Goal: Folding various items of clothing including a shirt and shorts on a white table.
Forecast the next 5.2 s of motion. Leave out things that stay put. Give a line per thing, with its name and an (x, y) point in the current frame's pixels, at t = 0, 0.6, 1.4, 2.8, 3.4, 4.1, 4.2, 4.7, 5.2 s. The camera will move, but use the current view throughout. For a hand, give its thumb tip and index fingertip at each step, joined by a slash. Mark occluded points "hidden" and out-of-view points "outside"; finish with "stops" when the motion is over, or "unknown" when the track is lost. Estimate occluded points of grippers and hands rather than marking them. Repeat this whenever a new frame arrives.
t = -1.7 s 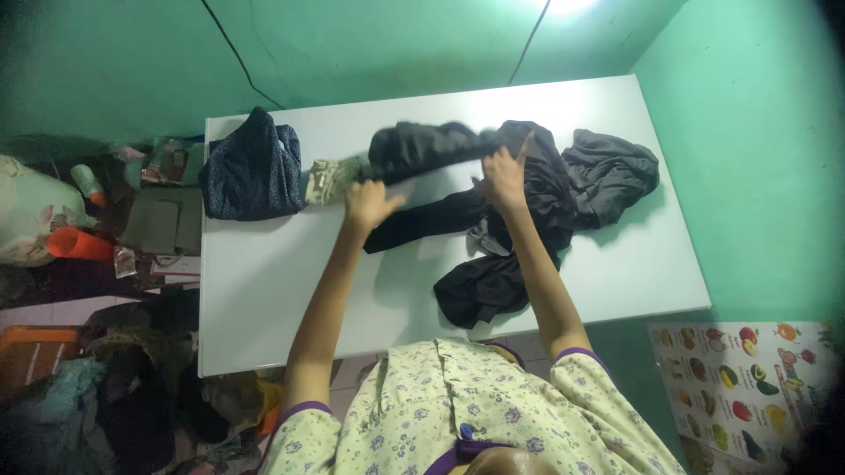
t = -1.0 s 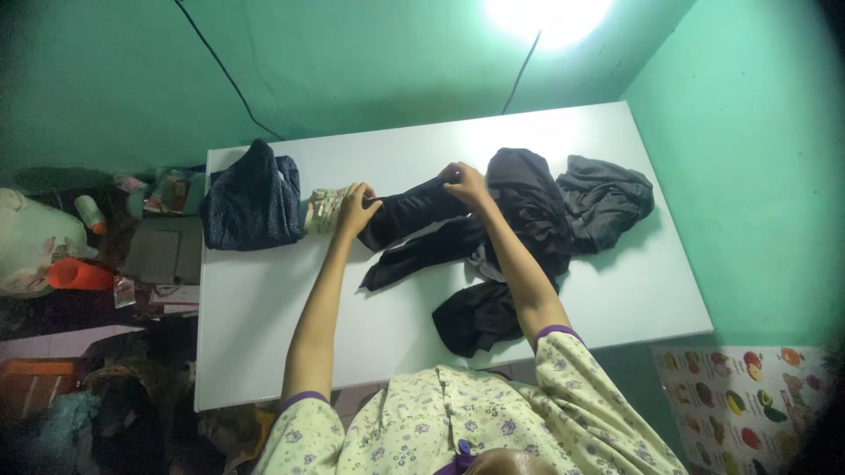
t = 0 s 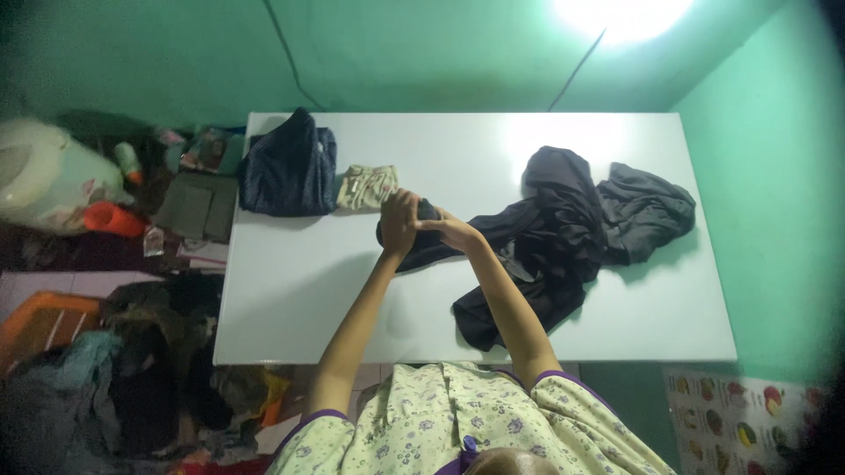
small black garment: (412, 220) (317, 246) (292, 233) (269, 231) stops
large black garment: (541, 248) (541, 248) (541, 248) (395, 240) (391, 251) stops
gray t-shirt: (644, 211) (644, 211) (644, 211) (571, 219) (559, 227) (516, 190) (512, 190) (506, 194) (498, 230)
left hand: (417, 199)/(417, 202) (328, 233)/(306, 216) (315, 230)/(295, 219) (424, 216)/(412, 197) (467, 190)/(467, 198) (545, 245)/(552, 225) (571, 251)/(583, 230) (547, 280)/(555, 254) (473, 266)/(456, 251)
right hand: (418, 224)/(416, 211) (344, 254)/(337, 227) (480, 218)/(474, 206) (592, 215)/(619, 202) (677, 180)/(667, 189) (613, 207)/(643, 208) (603, 218)/(634, 213) (634, 229)/(636, 232) (534, 194)/(545, 182)

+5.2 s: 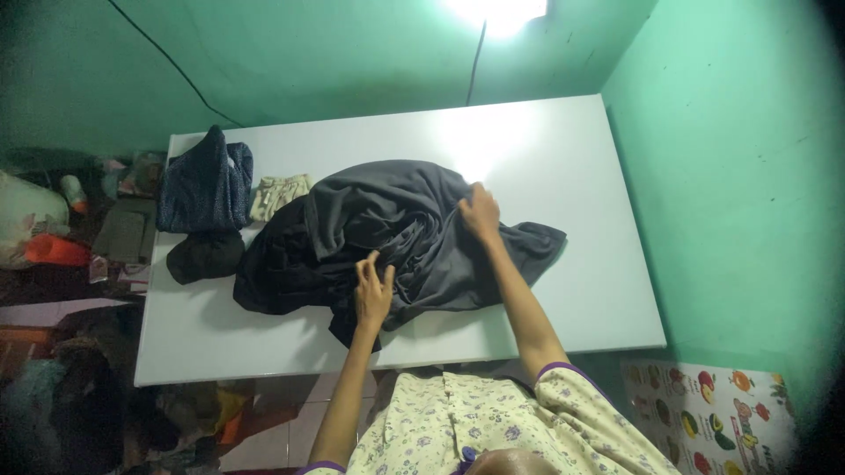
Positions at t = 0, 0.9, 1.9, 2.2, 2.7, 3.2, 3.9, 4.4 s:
large black garment: (293, 268) (293, 268) (288, 284) (208, 311) (161, 342) stops
gray t-shirt: (429, 237) (467, 255) (521, 265) (505, 269) (492, 261) (468, 253) (431, 227) (420, 217)
left hand: (404, 276)/(386, 263) (398, 287)/(367, 253) (329, 270)/(325, 264) (227, 290)/(218, 287) (324, 272)/(310, 258) (351, 226)/(345, 222) (376, 273)/(358, 269) (403, 252)/(403, 247)
right hand: (466, 198)/(476, 185) (415, 198)/(418, 170) (465, 243)/(480, 235) (387, 284)/(396, 272) (432, 220)/(430, 213) (499, 196)/(507, 192) (525, 239)/(536, 238) (472, 224)/(474, 237)

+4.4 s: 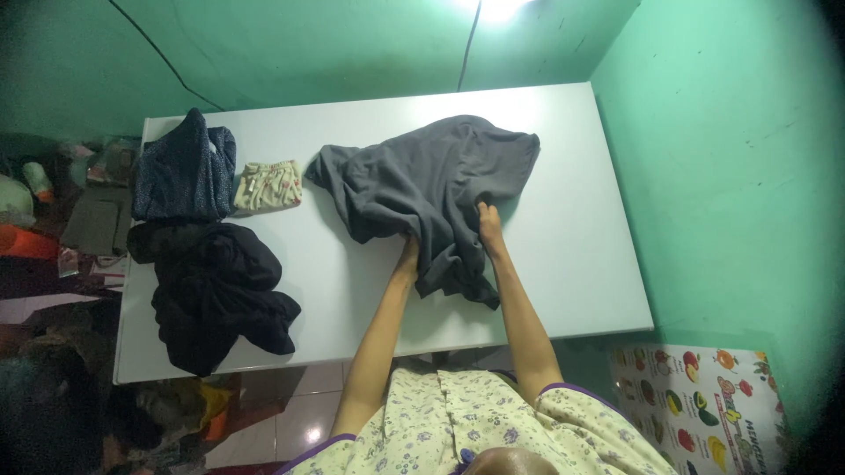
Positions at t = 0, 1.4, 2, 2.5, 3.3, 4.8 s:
gray t-shirt: (429, 191) (434, 196) (452, 204) (453, 217) (458, 249) (455, 211)
left hand: (413, 226)/(411, 224) (329, 252)/(322, 242) (389, 278)/(376, 282) (343, 280)/(321, 266) (343, 183)/(332, 180) (300, 149)/(287, 142)
right hand: (479, 200)/(480, 213) (546, 180)/(550, 177) (588, 265)/(607, 263) (584, 268)/(599, 259) (572, 193)/(579, 183) (532, 135)/(555, 116)

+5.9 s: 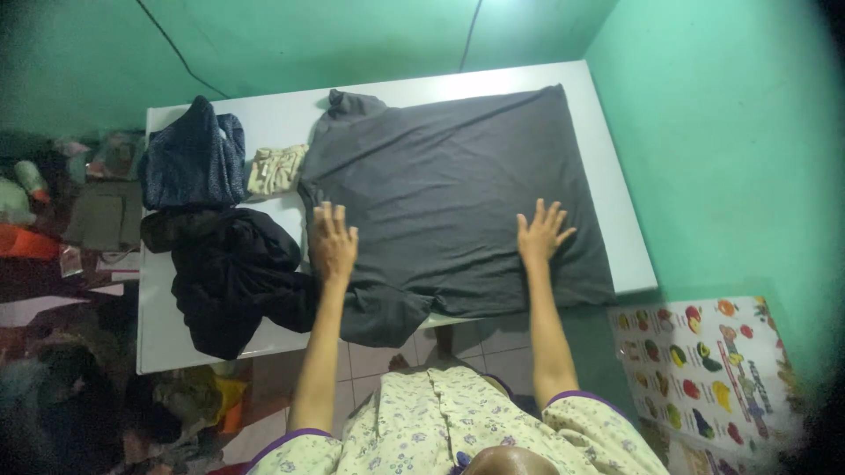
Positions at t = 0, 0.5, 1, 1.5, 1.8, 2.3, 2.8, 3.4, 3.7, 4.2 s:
gray t-shirt: (449, 205) (459, 192) (463, 196) (454, 174) (454, 170) (459, 179) (471, 198) (479, 196) (475, 196) (468, 203)
left hand: (356, 228)/(337, 207) (387, 245)/(358, 213) (396, 309)/(404, 291) (355, 183)/(357, 183) (349, 211)/(327, 206) (325, 236)/(319, 239) (337, 268)/(328, 268) (390, 257)/(359, 234) (388, 258)/(370, 233) (374, 246)/(369, 231)
right hand: (514, 218)/(535, 198) (547, 244)/(569, 227) (586, 260)/(599, 268) (581, 175)/(579, 178) (560, 183)/(571, 175) (596, 216)/(613, 221) (609, 230)/(625, 229) (407, 205)/(402, 195) (376, 165)/(377, 153) (407, 179)/(424, 171)

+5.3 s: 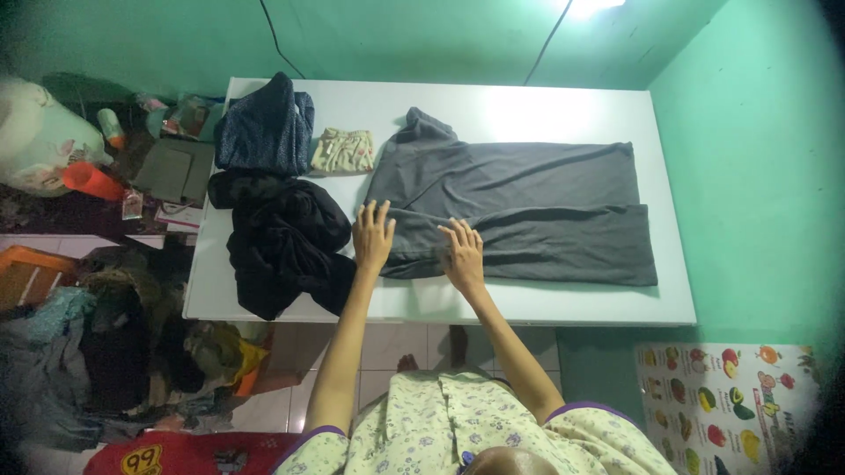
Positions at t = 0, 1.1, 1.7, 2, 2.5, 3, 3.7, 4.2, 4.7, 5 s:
gray t-shirt: (508, 211) (512, 223) (513, 228) (512, 229) (510, 234) (512, 232) (510, 239) (507, 239) (496, 259) (499, 253)
left hand: (391, 220)/(380, 201) (409, 197)/(401, 176) (433, 195)/(418, 167) (435, 196)/(407, 167) (393, 148)/(382, 148) (394, 140)/(382, 141) (395, 146)/(377, 138) (384, 155)/(374, 149) (359, 256)/(348, 247) (362, 264)/(359, 254)
right hand: (440, 250)/(441, 231) (448, 230)/(452, 222) (415, 128)/(421, 124) (411, 111)/(416, 103) (451, 124)/(462, 125) (462, 134)/(470, 130) (630, 181)/(637, 181) (636, 188)/(644, 179) (641, 273)/(641, 264) (648, 285)/(646, 263)

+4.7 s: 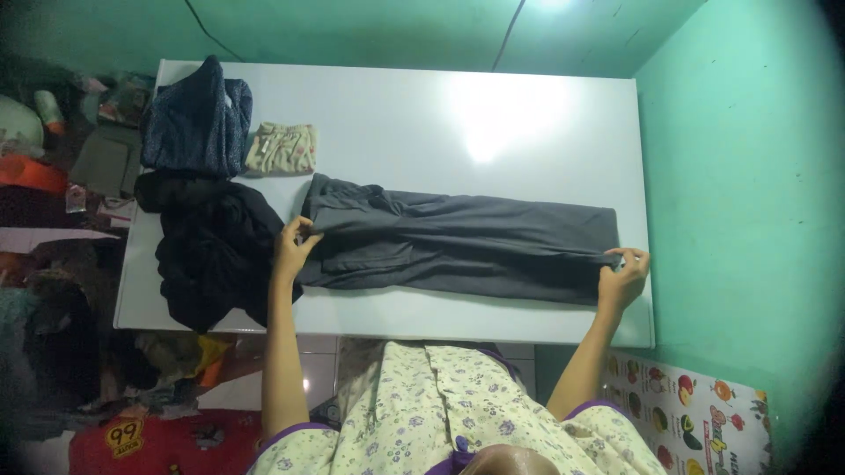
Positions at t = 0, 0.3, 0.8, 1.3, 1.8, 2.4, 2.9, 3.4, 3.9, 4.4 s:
gray t-shirt: (462, 244) (467, 238) (472, 236) (455, 233) (456, 226) (397, 222) (393, 219) (395, 177) (405, 168) (418, 172)
left hand: (324, 237)/(312, 227) (328, 244)/(325, 235) (340, 166)/(331, 160) (320, 165)/(307, 166) (349, 184)/(352, 180) (353, 202)/(339, 183) (389, 229)/(362, 207) (340, 132)/(362, 133) (373, 184)/(365, 185) (373, 214)/(372, 214)
right hand: (610, 263)/(609, 254) (616, 275)/(615, 253) (545, 210)/(565, 198) (547, 214)/(574, 203) (572, 222)/(592, 223) (381, 221)/(388, 208) (447, 203)/(461, 194) (387, 241)/(373, 228) (421, 187)/(416, 177) (455, 90)/(463, 95)

